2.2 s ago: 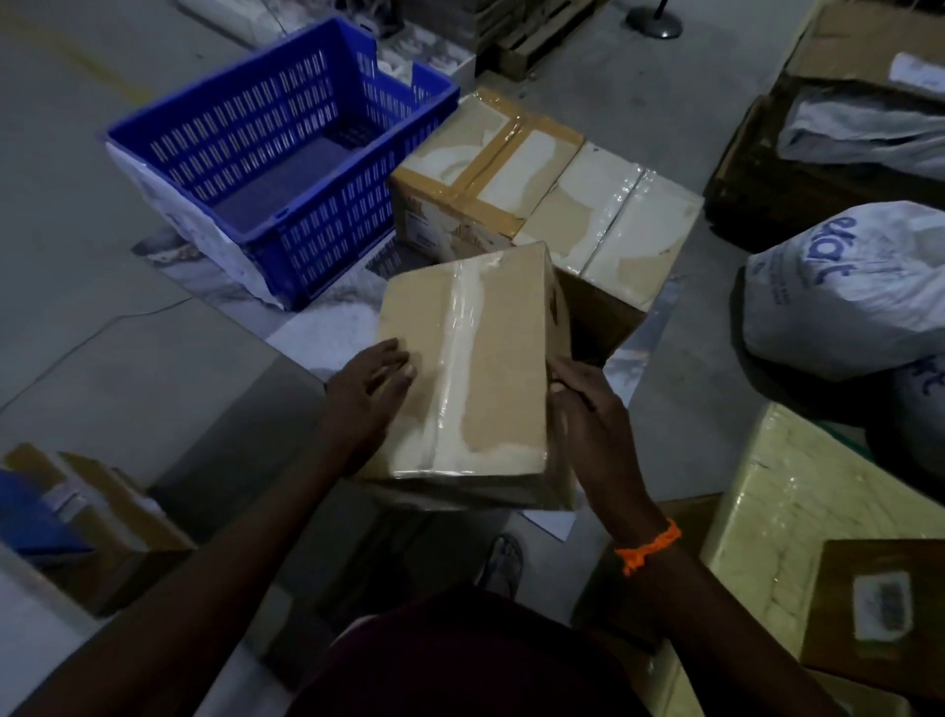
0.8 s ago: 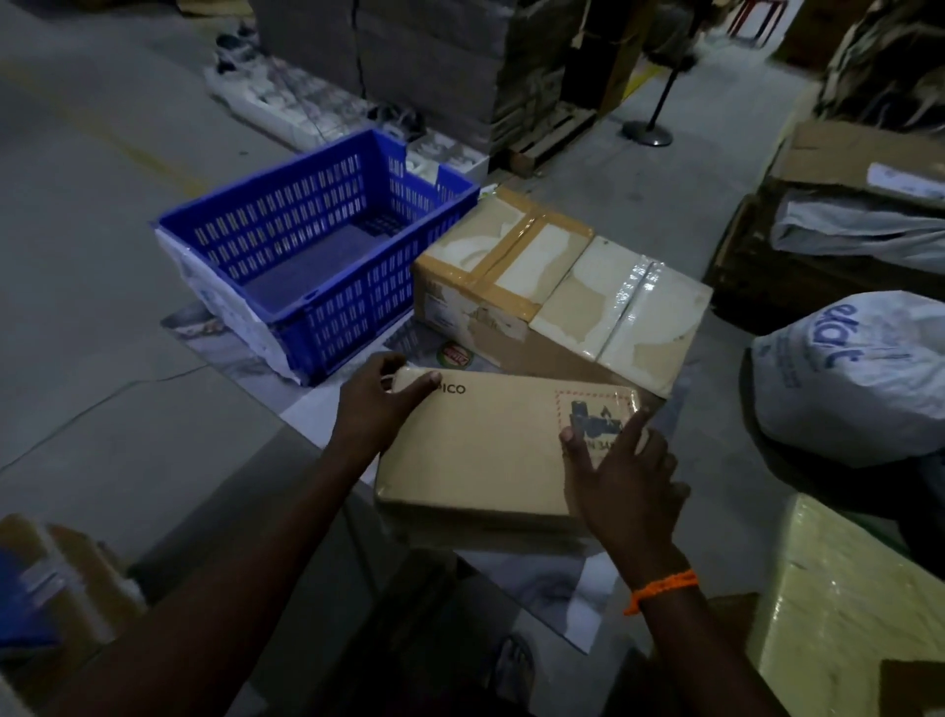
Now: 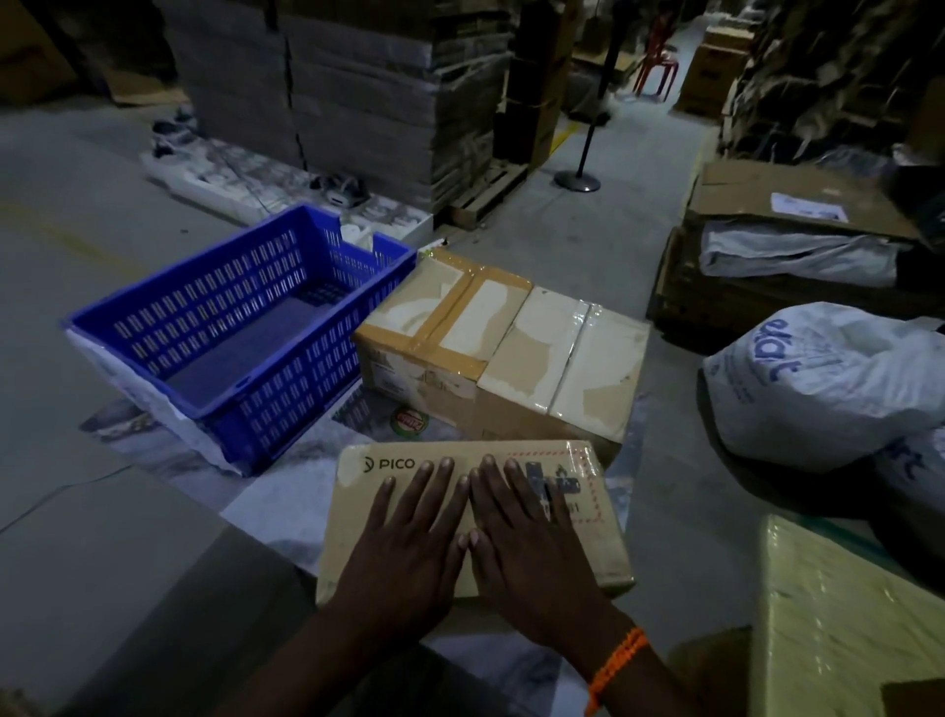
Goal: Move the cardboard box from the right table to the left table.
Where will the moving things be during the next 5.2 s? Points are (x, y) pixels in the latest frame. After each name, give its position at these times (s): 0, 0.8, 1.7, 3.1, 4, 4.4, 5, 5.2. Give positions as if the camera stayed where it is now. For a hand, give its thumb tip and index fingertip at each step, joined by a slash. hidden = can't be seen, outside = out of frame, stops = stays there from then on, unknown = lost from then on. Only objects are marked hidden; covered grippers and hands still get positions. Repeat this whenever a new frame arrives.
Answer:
cardboard box with torn tape seam: (472, 525) (468, 527) (469, 629) (492, 570) (495, 557) (486, 557) (496, 555) (492, 552)
left hand: (463, 539)/(459, 486) (440, 544)/(419, 490) (329, 538)/(314, 523) (376, 562)/(354, 539) (476, 540)/(469, 485) (425, 535)/(417, 465) (432, 520)/(418, 456) (432, 501)/(406, 439)
right hand: (473, 532)/(473, 478) (508, 510)/(538, 444) (648, 589)/(611, 613) (615, 592)/(617, 576) (488, 545)/(496, 483) (545, 544)/(578, 481) (610, 576)/(631, 567) (579, 650)/(597, 626)

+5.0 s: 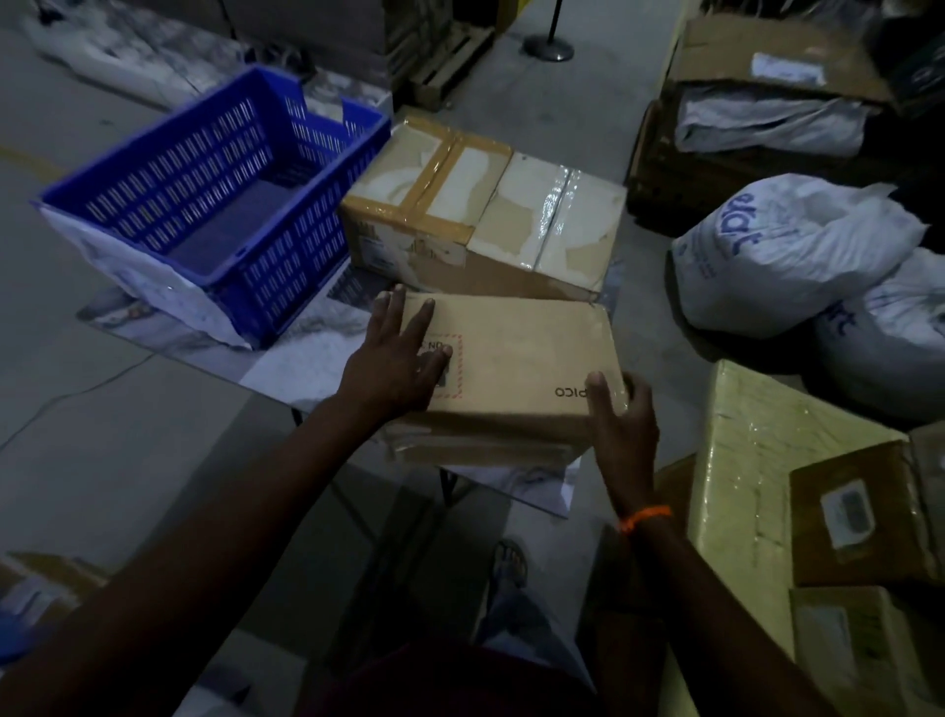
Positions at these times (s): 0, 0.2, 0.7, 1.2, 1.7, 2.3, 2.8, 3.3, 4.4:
cardboard box with torn tape seam: (499, 373) (495, 370) (446, 381) (425, 407) (396, 403) (318, 245) (409, 105) (431, 126) (424, 129)
left hand: (443, 349)/(424, 300) (441, 335)/(411, 288) (339, 366)/(332, 376) (294, 449)/(307, 455) (276, 414)/(298, 433) (151, 276)/(165, 275) (301, 42)/(300, 64) (347, 103)/(345, 110) (391, 301)/(383, 281)
right hand: (593, 375)/(608, 374) (568, 432)/(581, 420) (489, 297)/(529, 260) (419, 391)/(453, 359) (420, 485)/(444, 441) (365, 333)/(391, 299) (457, 114)/(479, 111) (462, 136)/(490, 121) (441, 306)/(470, 277)

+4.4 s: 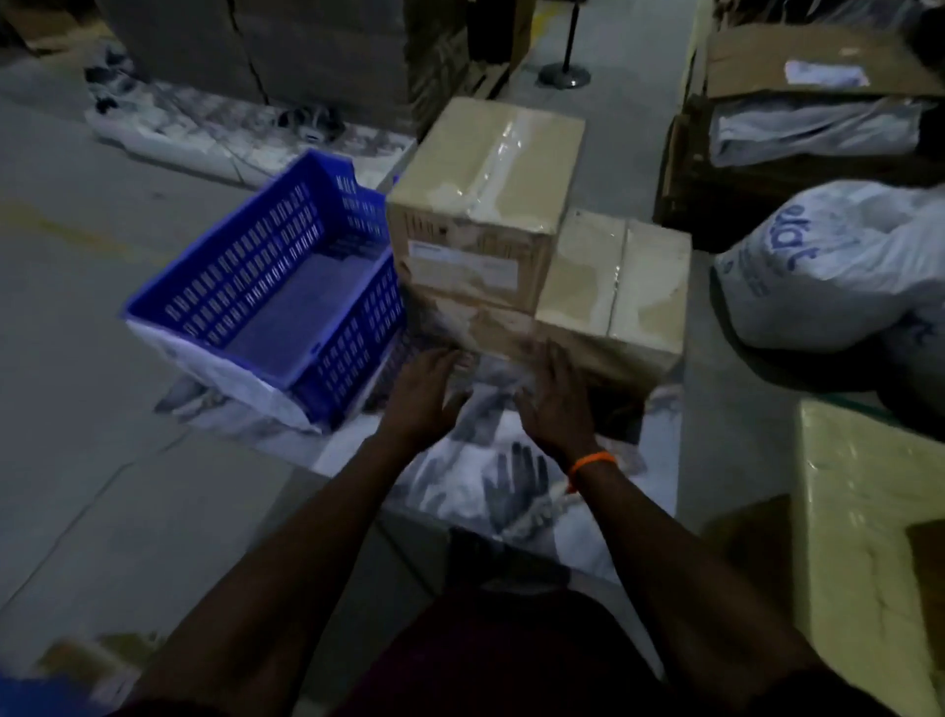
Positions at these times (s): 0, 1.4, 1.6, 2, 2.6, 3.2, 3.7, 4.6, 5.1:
cardboard box with barcode label: hidden outside outside outside outside (493, 620) (535, 598) (706, 515) (767, 552)
left hand: (468, 388)/(454, 364) outside outside outside (710, 611)/(715, 572) (435, 447)/(418, 400) (454, 490)/(431, 460) (474, 517)/(448, 486) (472, 551)/(487, 537)
right hand: (517, 387)/(541, 350) outside outside outside outside (455, 648)/(509, 576) (605, 504)/(620, 474) (683, 436)/(680, 421) (765, 482)/(734, 491)

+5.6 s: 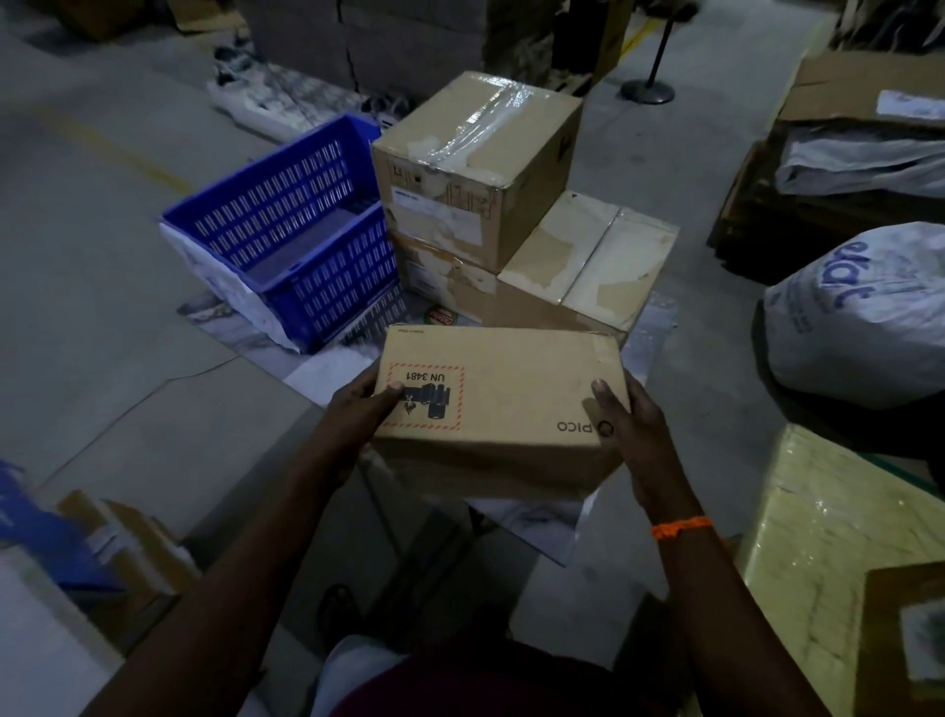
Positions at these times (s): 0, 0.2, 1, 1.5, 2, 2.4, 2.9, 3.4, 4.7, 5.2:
cardboard box with barcode label: (499, 407) (471, 399) (483, 441) (485, 444) (480, 422) (493, 404) (509, 402) (485, 377) (493, 383) (438, 390)
left hand: (397, 381)/(403, 361) (358, 402)/(360, 366) (354, 497)/(369, 492) (393, 417)/(388, 405) (337, 368)/(358, 373) (381, 411)/(374, 404) (381, 400)/(384, 391) (371, 363)/(377, 347) (421, 354)/(407, 325) (367, 429)/(338, 395)
right hand: (595, 380)/(594, 367) (580, 388)/(579, 373) (602, 465)/(593, 460) (577, 418)/(577, 414) (596, 383)/(586, 375) (624, 409)/(612, 412) (659, 402)/(630, 387) (558, 387)/(598, 359) (574, 371)/(571, 350) (539, 402)/(530, 366)

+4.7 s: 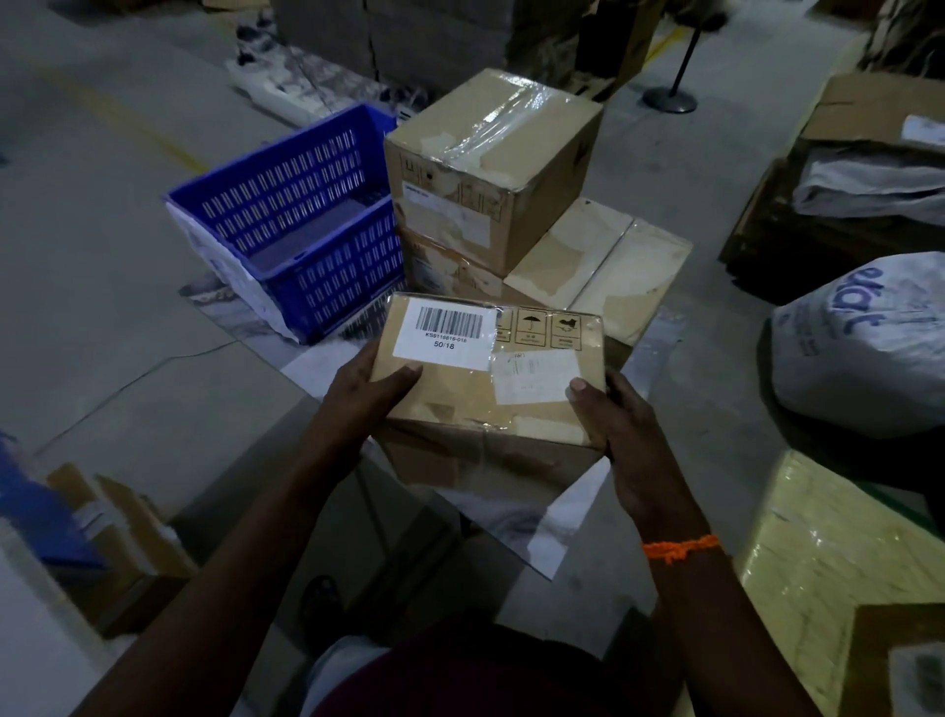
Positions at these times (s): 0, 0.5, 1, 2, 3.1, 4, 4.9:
cardboard box with barcode label: (490, 392) (433, 395) (453, 424) (446, 353) (494, 386) stops
left hand: (418, 357)/(407, 326) (358, 430)/(331, 393) (377, 472)/(371, 457) (321, 360)/(334, 345) (462, 376)/(464, 311) (459, 418)/(447, 358) (397, 472)/(396, 440)
right hand: (574, 386)/(572, 363) (535, 413)/(529, 375) (540, 455)/(543, 443) (560, 356)/(549, 349) (514, 376)/(520, 327) (540, 399)/(556, 357) (549, 473)/(559, 460)

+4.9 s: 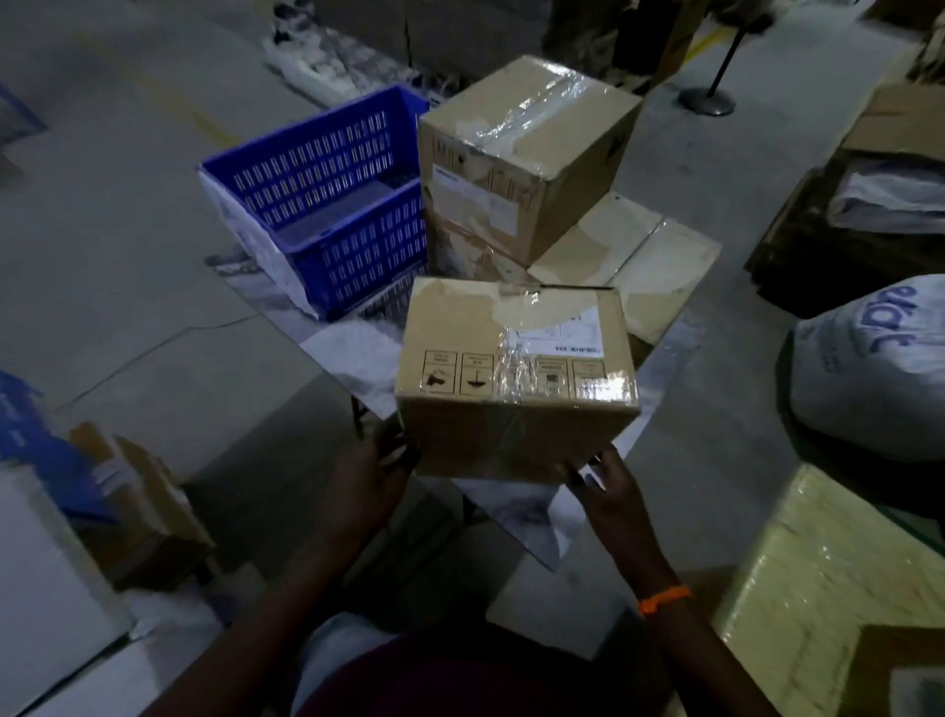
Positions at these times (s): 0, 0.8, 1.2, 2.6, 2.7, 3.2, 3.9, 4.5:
cardboard box with barcode label: (514, 377) (490, 413) (488, 416) (490, 410) (491, 412) (473, 418) (493, 364) (497, 354)
left hand: (411, 450)/(412, 418) (426, 387)/(411, 367) (468, 373)/(451, 333) (479, 492)/(470, 445) (476, 509)/(458, 442) (393, 434)/(360, 390) (432, 330)/(399, 267) (473, 343)/(471, 302)
right hand: (562, 463)/(572, 451) (541, 393)/(550, 372) (500, 358)/(515, 328) (527, 468)/(526, 431) (531, 473)/(539, 431) (567, 438)/(562, 420) (553, 324)/(582, 286) (504, 338)/(514, 308)

